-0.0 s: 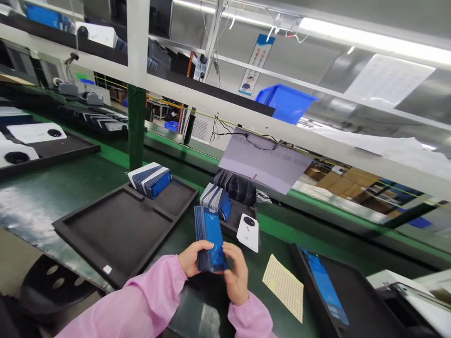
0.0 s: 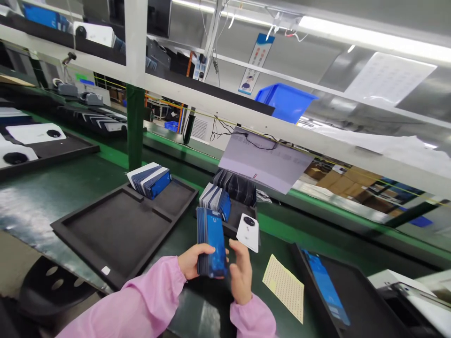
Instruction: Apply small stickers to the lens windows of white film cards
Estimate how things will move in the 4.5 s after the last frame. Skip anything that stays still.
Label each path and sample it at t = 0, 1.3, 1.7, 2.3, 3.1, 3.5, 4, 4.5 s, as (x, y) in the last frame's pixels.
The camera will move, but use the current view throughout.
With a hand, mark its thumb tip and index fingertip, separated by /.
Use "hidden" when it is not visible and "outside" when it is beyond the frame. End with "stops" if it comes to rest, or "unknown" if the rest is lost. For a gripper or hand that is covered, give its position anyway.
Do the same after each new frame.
stack of white phone back cards with blue undersides: (211, 242) (240, 258) (239, 252) (241, 250) (239, 248) (240, 252) (246, 265) (248, 263)
left hand: (215, 250)/(223, 252) (235, 272)/(235, 260) (234, 270)/(225, 246) (234, 271)/(224, 246) (233, 268)/(222, 243) (233, 272)/(224, 243) (235, 287)/(229, 252) (234, 285)/(226, 249)
right hand: (230, 263)/(229, 244) (265, 247)/(247, 235) (248, 247)/(247, 239) (263, 251)/(261, 248) (264, 248)/(264, 241) (273, 242)/(263, 241) (269, 248)/(268, 254) (272, 249)/(270, 247)

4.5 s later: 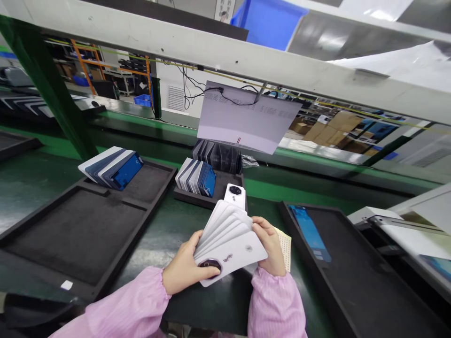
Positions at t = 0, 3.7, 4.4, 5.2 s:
stack of white phone back cards with blue undersides: (228, 243) (197, 328) outside (192, 228)
left hand: (215, 269)/(206, 232) (184, 335)/(201, 324) outside (186, 219)/(209, 209)
right hand: (252, 224)/(251, 221) outside (240, 281)/(230, 262) (223, 271)/(218, 259)

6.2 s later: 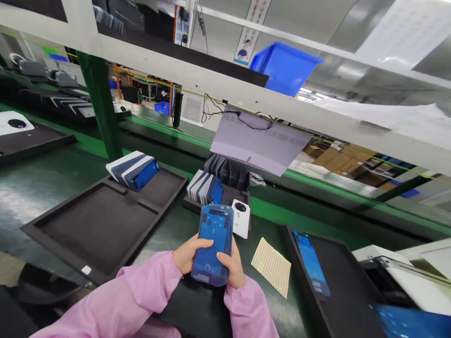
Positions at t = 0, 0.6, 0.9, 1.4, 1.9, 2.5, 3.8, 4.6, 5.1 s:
stack of white phone back cards with blue undersides: (213, 244) (212, 244) (211, 242) (215, 239) (216, 237) (213, 237) stops
left hand: (214, 242)/(219, 235) (213, 243)/(215, 231) (212, 243)/(213, 227) (211, 242)/(207, 222) (208, 236)/(204, 220) (201, 227)/(200, 215) (205, 232)/(199, 214) (203, 230)/(195, 208) (197, 224)/(184, 203)
right hand: (218, 253)/(219, 230) (214, 250)/(223, 226) (217, 245)/(220, 231) (228, 244)/(226, 235) (241, 242)/(238, 234) (225, 245)/(226, 235) (225, 246)/(225, 233) (227, 246)/(226, 232) (230, 244)/(232, 230)

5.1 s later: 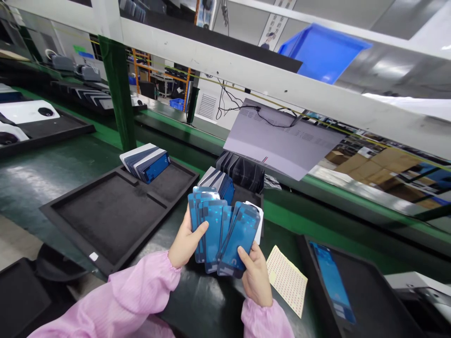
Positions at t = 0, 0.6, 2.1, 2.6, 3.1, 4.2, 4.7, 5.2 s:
stack of white phone back cards with blue undersides: (222, 234) (223, 234) (210, 234) (219, 236) (223, 239) (223, 239) (222, 238) (223, 235)
left hand: (207, 220)/(194, 197) (204, 218)/(192, 197) (197, 217)/(184, 198) (205, 222)/(194, 201) (204, 220)/(195, 201) (212, 230)/(195, 202) (209, 227)/(201, 204) (205, 224)/(200, 205)
right hand: (241, 245)/(244, 230) (238, 246)/(241, 229) (222, 252)/(222, 235) (236, 247)/(235, 232) (238, 250)/(239, 231) (238, 254)/(240, 232) (230, 255)/(234, 232) (231, 251)/(237, 231)

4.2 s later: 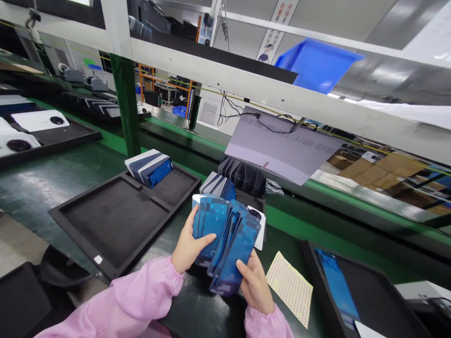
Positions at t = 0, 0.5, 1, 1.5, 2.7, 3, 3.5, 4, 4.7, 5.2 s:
stack of white phone back cards with blue undersides: (225, 242) (224, 241) (225, 238) (230, 240) (227, 241) (227, 242) (233, 240) (226, 249) (201, 250) (208, 269)
left hand: (214, 234)/(198, 205) (212, 231)/(204, 208) (208, 228)/(202, 209) (211, 229)/(217, 221) (210, 230)/(212, 229) (205, 230)/(211, 225) (206, 230)/(190, 208) (225, 269)/(216, 241) (214, 268)/(217, 250) (206, 270)/(234, 268)
right hand: (241, 257)/(242, 236) (232, 259)/(236, 236) (233, 255)/(239, 235) (236, 253)/(243, 235) (233, 259)/(236, 238) (233, 258)/(239, 237) (246, 255)/(252, 235) (216, 267)/(227, 246) (194, 293)/(198, 264) (232, 233)/(232, 228)

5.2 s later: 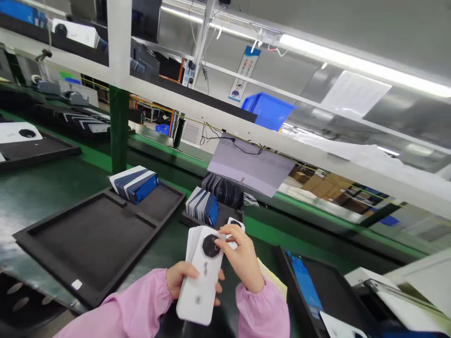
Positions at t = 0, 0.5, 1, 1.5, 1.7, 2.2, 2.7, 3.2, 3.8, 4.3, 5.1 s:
stack of white phone back cards with blue undersides: (200, 274) (207, 276) (207, 278) (208, 277) (208, 278) (208, 278) (210, 278) (210, 280) (209, 279) (209, 278) (203, 279)
small clear lens sticker: (210, 246) (219, 259) (230, 256) (241, 253) (242, 252) (245, 245) (239, 246) (239, 247) (221, 250) (219, 253) (214, 254)
left hand: (199, 275)/(223, 270) (207, 297)/(227, 284) (200, 277)/(225, 279) (203, 273)/(229, 282) (202, 274)/(230, 285) (200, 276)/(231, 285) (200, 281)/(232, 286) (198, 288)/(231, 289) (200, 288)/(232, 288) (201, 288)/(230, 284) (190, 289)/(224, 291)
right hand: (220, 238)/(219, 233) (225, 247)/(227, 249) (222, 293)/(222, 312) (257, 266)/(252, 262) (258, 251)/(261, 245) (258, 242)/(262, 235) (252, 243)/(252, 236) (252, 246)/(251, 239) (235, 247)/(231, 246) (221, 250)/(222, 230) unknown

